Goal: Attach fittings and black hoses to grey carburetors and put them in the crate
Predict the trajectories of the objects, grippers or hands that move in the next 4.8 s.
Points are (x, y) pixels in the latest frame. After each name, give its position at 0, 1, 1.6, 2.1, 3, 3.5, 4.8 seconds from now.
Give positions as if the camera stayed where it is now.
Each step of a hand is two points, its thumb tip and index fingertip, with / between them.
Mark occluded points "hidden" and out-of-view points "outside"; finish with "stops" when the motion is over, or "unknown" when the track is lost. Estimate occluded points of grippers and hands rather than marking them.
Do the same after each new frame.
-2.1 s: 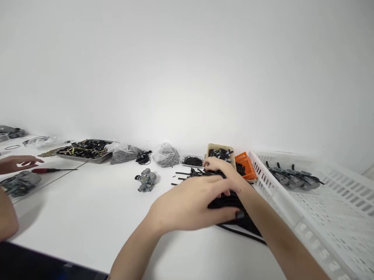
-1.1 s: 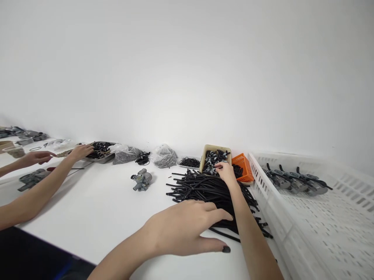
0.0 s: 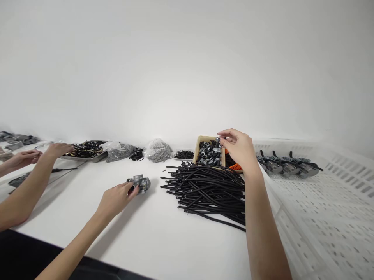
grey metal carburetor: (140, 184) (181, 175) (193, 157) (184, 161) (184, 162) stops
metal cap fitting with curved black rubber boot: (218, 141) (206, 137) (203, 129) (199, 135) stops
left hand: (138, 185)/(132, 193) (189, 182)/(179, 163) (197, 160)/(194, 137) (189, 163)/(188, 141) (190, 162)/(189, 142) stops
right hand: (220, 139)/(217, 135) (207, 137)/(210, 129) (202, 129)/(201, 122) (196, 135)/(199, 135) (198, 132)/(203, 133) (195, 133)/(202, 134) (198, 135)/(191, 141)

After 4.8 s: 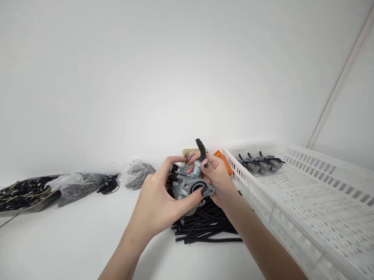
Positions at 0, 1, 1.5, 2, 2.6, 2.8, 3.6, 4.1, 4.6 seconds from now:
grey metal carburetor: (190, 188) (191, 192) (190, 193) (191, 195) (190, 196) (190, 194) (190, 193) stops
metal cap fitting with curved black rubber boot: (201, 152) (203, 154) (200, 152) (207, 158) (205, 159) (204, 156) (205, 155) (208, 157) (207, 158)
right hand: (203, 157)/(190, 162) (202, 169)/(192, 151) (204, 167)/(196, 158) (206, 168)/(198, 167) (206, 169)/(200, 163) (203, 168)/(187, 155) (201, 163)/(192, 169) (201, 158)/(203, 157) (201, 161)/(197, 153)

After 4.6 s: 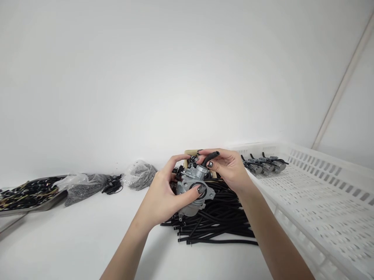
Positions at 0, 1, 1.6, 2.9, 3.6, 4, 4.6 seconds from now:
grey metal carburetor: (192, 191) (179, 163) (182, 166) (130, 163) (165, 168) stops
metal cap fitting with curved black rubber boot: (208, 159) (165, 138) (169, 140) (99, 142) (150, 139) (147, 139) (149, 136)
long black rubber hose: hidden hidden hidden (295, 169) (230, 148) (232, 157) (228, 165)
left hand: (197, 185)/(191, 159) (178, 156)/(165, 145) (175, 153)/(184, 152) (117, 151)/(121, 151) (161, 156)/(166, 155) stops
right hand: (203, 162)/(199, 154) (179, 175)/(181, 145) (188, 165)/(179, 151) (236, 137)/(240, 129) (199, 152)/(198, 158) (189, 160)/(189, 164) (188, 166)/(194, 173)

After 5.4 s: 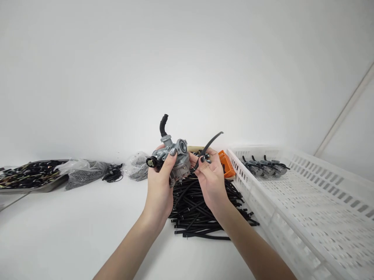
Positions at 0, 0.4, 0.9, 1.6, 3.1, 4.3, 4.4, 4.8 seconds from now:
grey metal carburetor: (174, 159) (174, 160) (176, 162) (187, 172) (174, 155) (183, 160) (183, 160) (180, 164)
metal cap fitting with curved black rubber boot: (163, 128) (165, 128) (173, 127) (190, 136) (171, 128) (182, 134) stops
long black rubber hose: (206, 148) (195, 140) (185, 144) (176, 149) (187, 155) (188, 158) (188, 159) (184, 166)
left hand: (177, 148)/(174, 147) (179, 150)/(167, 144) (163, 144)/(171, 145) (170, 142)/(186, 147) (178, 149)/(163, 139) (184, 151)/(174, 143) (185, 152)/(175, 143) (169, 142)/(185, 152)
right hand: (197, 153)/(204, 152) (194, 156)/(193, 145) (192, 167)/(187, 148) (200, 191)/(195, 135) (200, 163)/(198, 164) (192, 160)/(190, 146) (191, 160)/(191, 147) (201, 153)/(199, 145)

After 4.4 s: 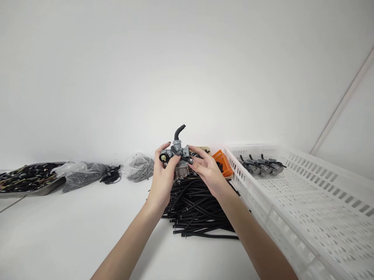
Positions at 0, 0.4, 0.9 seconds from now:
grey metal carburetor: (178, 160) (175, 164) (190, 185)
metal cap fitting with curved black rubber boot: (177, 135) (179, 134) (202, 155)
long black rubber hose: (183, 159) (179, 166) (186, 196)
left hand: (179, 152)/(171, 144) (164, 143)/(180, 152) (184, 152)/(201, 164)
right hand: (185, 160)/(186, 147) (195, 153)/(193, 145) (203, 151)/(198, 151)

